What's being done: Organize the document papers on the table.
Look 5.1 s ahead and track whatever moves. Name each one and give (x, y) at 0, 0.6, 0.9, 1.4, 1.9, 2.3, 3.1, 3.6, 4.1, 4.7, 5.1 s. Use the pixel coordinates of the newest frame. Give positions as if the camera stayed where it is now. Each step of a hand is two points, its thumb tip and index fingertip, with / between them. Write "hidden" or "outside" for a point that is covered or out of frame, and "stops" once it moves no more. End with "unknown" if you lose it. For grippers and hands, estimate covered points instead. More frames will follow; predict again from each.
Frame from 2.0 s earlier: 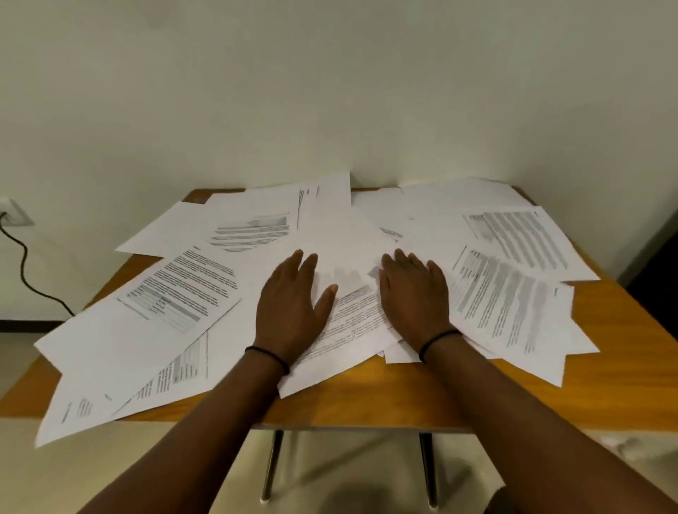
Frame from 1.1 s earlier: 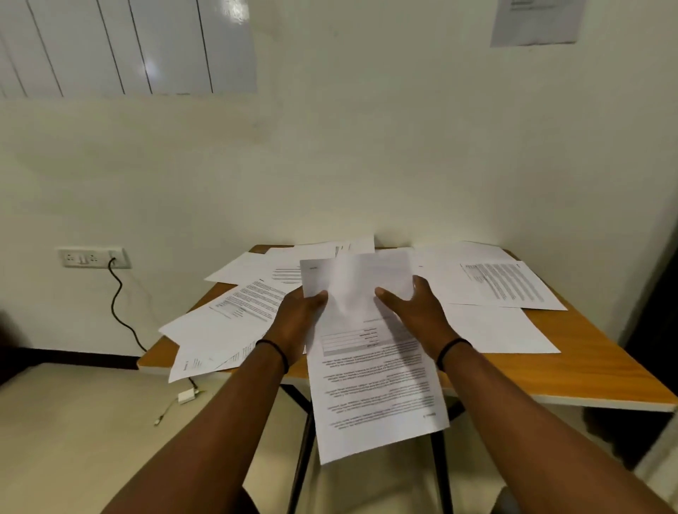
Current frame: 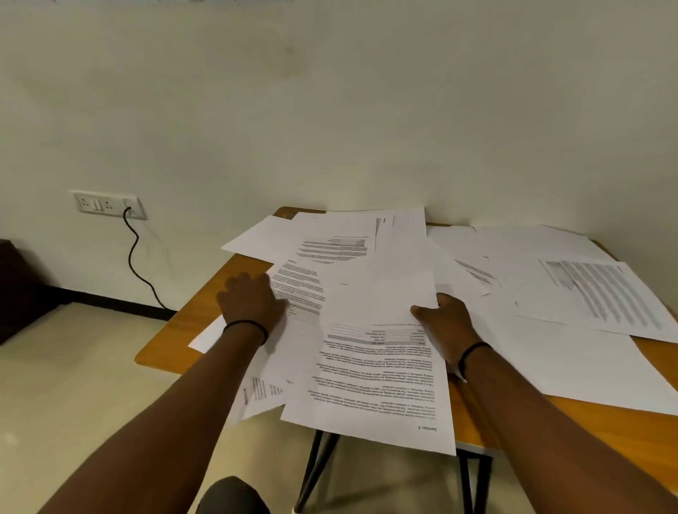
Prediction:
stack of printed papers: (373, 355) (369, 359) (361, 327) (414, 243) (358, 291) (346, 281) (372, 282) (383, 245) (395, 282) (388, 347) (365, 331)
printed paper sheet: (281, 307) (278, 309) (274, 263) (314, 272) hidden hidden hidden hidden hidden hidden hidden
printed paper sheet: (263, 390) (263, 390) (263, 390) (263, 390) (263, 390) (263, 390) (263, 390) (263, 390) (263, 390) (285, 347) (243, 298)
left hand: (290, 297)/(264, 284) (258, 286)/(246, 288) (249, 247)/(250, 261) (293, 287)/(298, 274) (336, 293)/(329, 288) (323, 291)/(320, 263) (334, 266)/(336, 257) (341, 241)/(337, 224) (304, 260)/(290, 278) (289, 327)/(265, 311) (253, 232)/(266, 221)
right hand: (412, 309)/(414, 308) (410, 309)/(414, 312) (410, 277)/(410, 270) (455, 281)/(455, 280) (347, 317)/(339, 346) (406, 255)/(396, 265) (420, 270)/(418, 259) (430, 237)/(439, 218) (436, 253)/(440, 231) (409, 315)/(411, 302) (383, 282)/(380, 264)

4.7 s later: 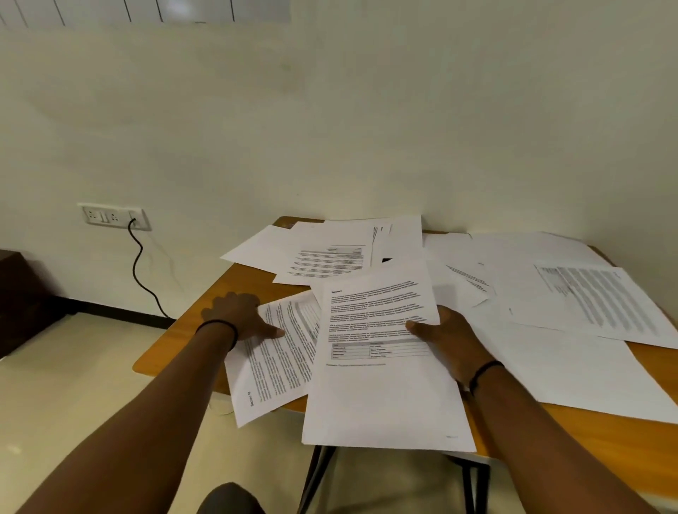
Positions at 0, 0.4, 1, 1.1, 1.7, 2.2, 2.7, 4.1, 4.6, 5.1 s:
stack of printed papers: (383, 355) (358, 339) (329, 237) (341, 256) (327, 337) (328, 336) (329, 338) (319, 348) (320, 347) (308, 343)
printed paper sheet: (278, 355) (229, 306) hidden hidden hidden hidden hidden hidden hidden hidden
printed paper sheet: hidden hidden (453, 360) (453, 360) (438, 317) (441, 322) (457, 314) (324, 357) (353, 299) (317, 344)
left hand: (284, 335)/(261, 320) (247, 242)/(260, 232) (233, 199)/(236, 209) (270, 235)/(292, 242) (289, 318)/(289, 308) (288, 318)/(290, 307) (289, 320)/(291, 306) (288, 305)/(297, 307) (274, 301)/(286, 305) (286, 310)/(291, 298)
right hand: (400, 323)/(403, 309) (371, 290)/(369, 273) (376, 216)/(387, 197) (390, 235)/(403, 215) (404, 338)/(455, 310) (437, 334)/(500, 303) (473, 322)/(517, 319) (369, 329)/(364, 328) (411, 290)/(404, 274) (273, 335)/(281, 345)

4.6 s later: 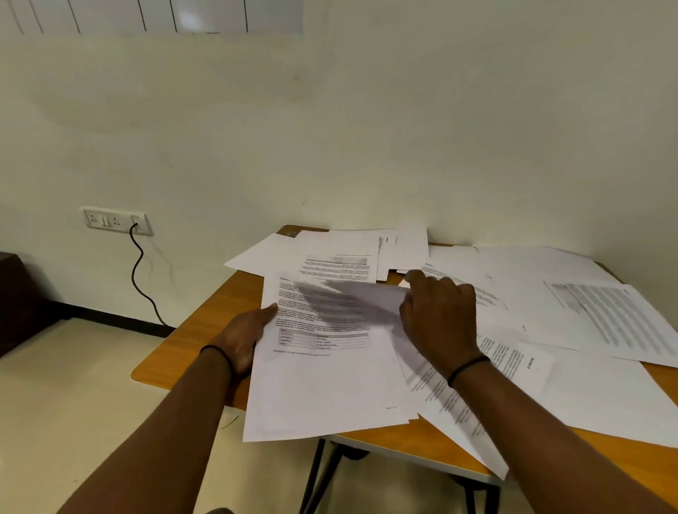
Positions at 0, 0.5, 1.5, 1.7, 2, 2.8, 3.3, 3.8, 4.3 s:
stack of printed papers: (326, 358) (312, 354) (277, 314) (279, 321) (273, 321) (283, 347) (282, 365) (291, 350) (292, 350)
printed paper sheet: (366, 307) (328, 354) hidden hidden hidden hidden hidden hidden hidden
printed paper sheet: (493, 376) (493, 376) (461, 365) (464, 366) (464, 367) (320, 302) (296, 372) hidden hidden
printed paper sheet: (452, 297) (452, 297) (452, 297) (452, 297) (452, 297) (452, 297) (452, 297) (424, 325) (427, 325)
left hand: (280, 308)/(292, 314) (293, 318)/(298, 306) (249, 312)/(248, 298) (250, 324)/(252, 313) (242, 324)/(240, 310) (259, 314)/(262, 317) (265, 341)/(267, 323) (249, 323)/(253, 321) (260, 336)/(261, 328)
right hand: (422, 301)/(415, 284) (280, 344)/(288, 354) (350, 340)/(389, 315) (351, 350)/(387, 319) (356, 371)/(386, 320) (312, 361)/(297, 322) (316, 378)/(293, 389) (360, 341)/(393, 311) (388, 320)/(398, 292)

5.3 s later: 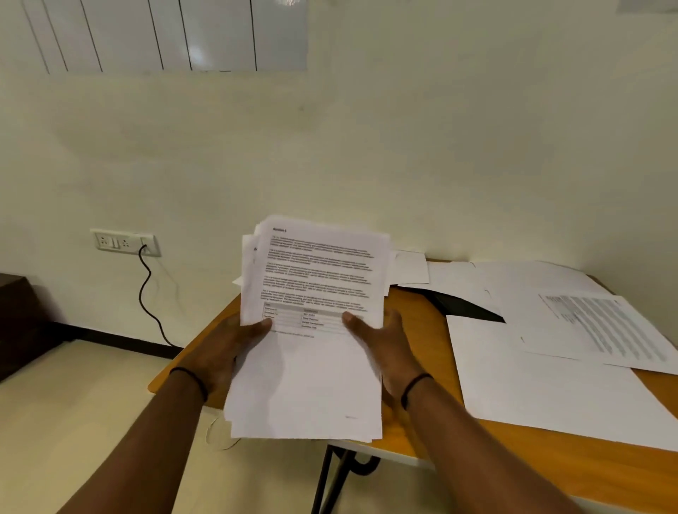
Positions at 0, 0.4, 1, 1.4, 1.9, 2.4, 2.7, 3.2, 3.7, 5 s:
stack of printed papers: (312, 326) (327, 294) (288, 353) (296, 362) (296, 357) stops
thin stack of printed papers: (551, 387) (551, 387) (551, 387) (551, 387) (570, 389) (510, 362) (489, 301) (527, 345) (506, 331) (451, 300)
left hand: (273, 324)/(282, 307) (287, 270)/(289, 250) (261, 351)/(255, 343) (282, 336)/(261, 316) (441, 341)/(434, 320) (433, 321)/(418, 317) (436, 251)/(431, 261) (506, 403)/(523, 399) (460, 338)/(469, 371) (425, 309)/(411, 299)
right hand: (343, 316)/(362, 304) (357, 281)/(366, 260) (323, 351)/(340, 324) (357, 343)/(355, 351) (455, 375)/(498, 344) (472, 353)/(494, 335) (488, 349)/(498, 336) (556, 348)/(541, 335) (526, 343)/(521, 334) (534, 347)/(540, 350)

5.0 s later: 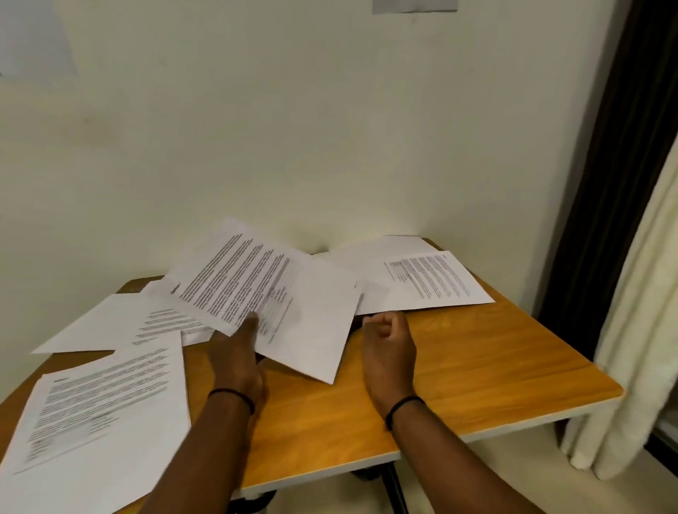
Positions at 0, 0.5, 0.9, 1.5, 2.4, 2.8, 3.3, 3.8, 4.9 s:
thin stack of printed papers: (270, 299) (276, 341) (277, 341) (274, 359) (283, 359) (283, 360) (281, 354) (285, 357) (282, 367)
printed paper sheet: (422, 280) (415, 283) (383, 299) (311, 302) hidden hidden hidden hidden hidden
printed paper sheet: hidden hidden hidden hidden (346, 284) (347, 291) (348, 288) (334, 287) (272, 368)
left hand: (256, 316)/(246, 308) (244, 342)/(247, 335) (250, 341)/(249, 329) (214, 318)/(236, 314) (243, 346)/(246, 336) (241, 345)/(243, 334) (240, 346)/(240, 332) (239, 352)/(244, 336) (237, 341)/(250, 336)
right hand: (365, 320)/(370, 320) (381, 317)/(372, 303) (351, 313)/(349, 301) (341, 331)/(322, 331) (371, 308)/(368, 294) (376, 317)/(369, 310) (374, 292)/(378, 281) (368, 274)/(368, 266) (346, 230)/(339, 249)

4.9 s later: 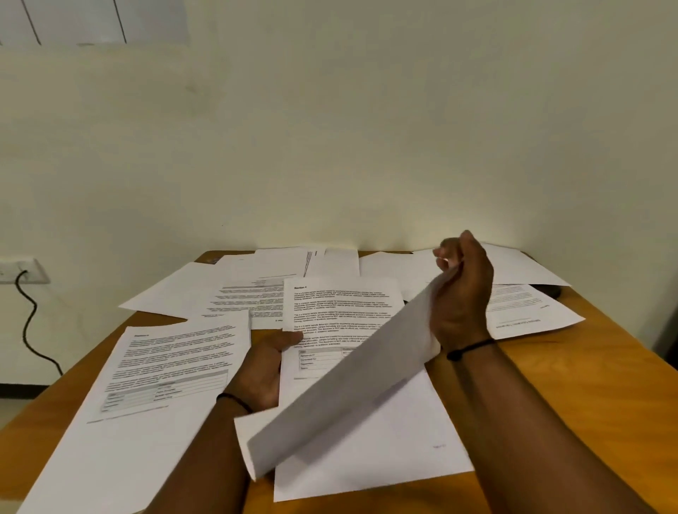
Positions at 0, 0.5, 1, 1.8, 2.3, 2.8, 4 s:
thin stack of printed papers: (358, 382) (337, 380) (366, 383) (357, 363) stops
printed paper sheet: (350, 382) (361, 382) (371, 383) hidden hidden hidden hidden
printed paper sheet: (524, 309) (524, 309) (524, 309) (524, 309) (503, 308) (501, 306) (491, 307)
left hand: (308, 338)/(322, 334) (308, 338)/(317, 327) (289, 311)/(320, 318) (302, 323)/(315, 314) (310, 334)/(316, 318) stops

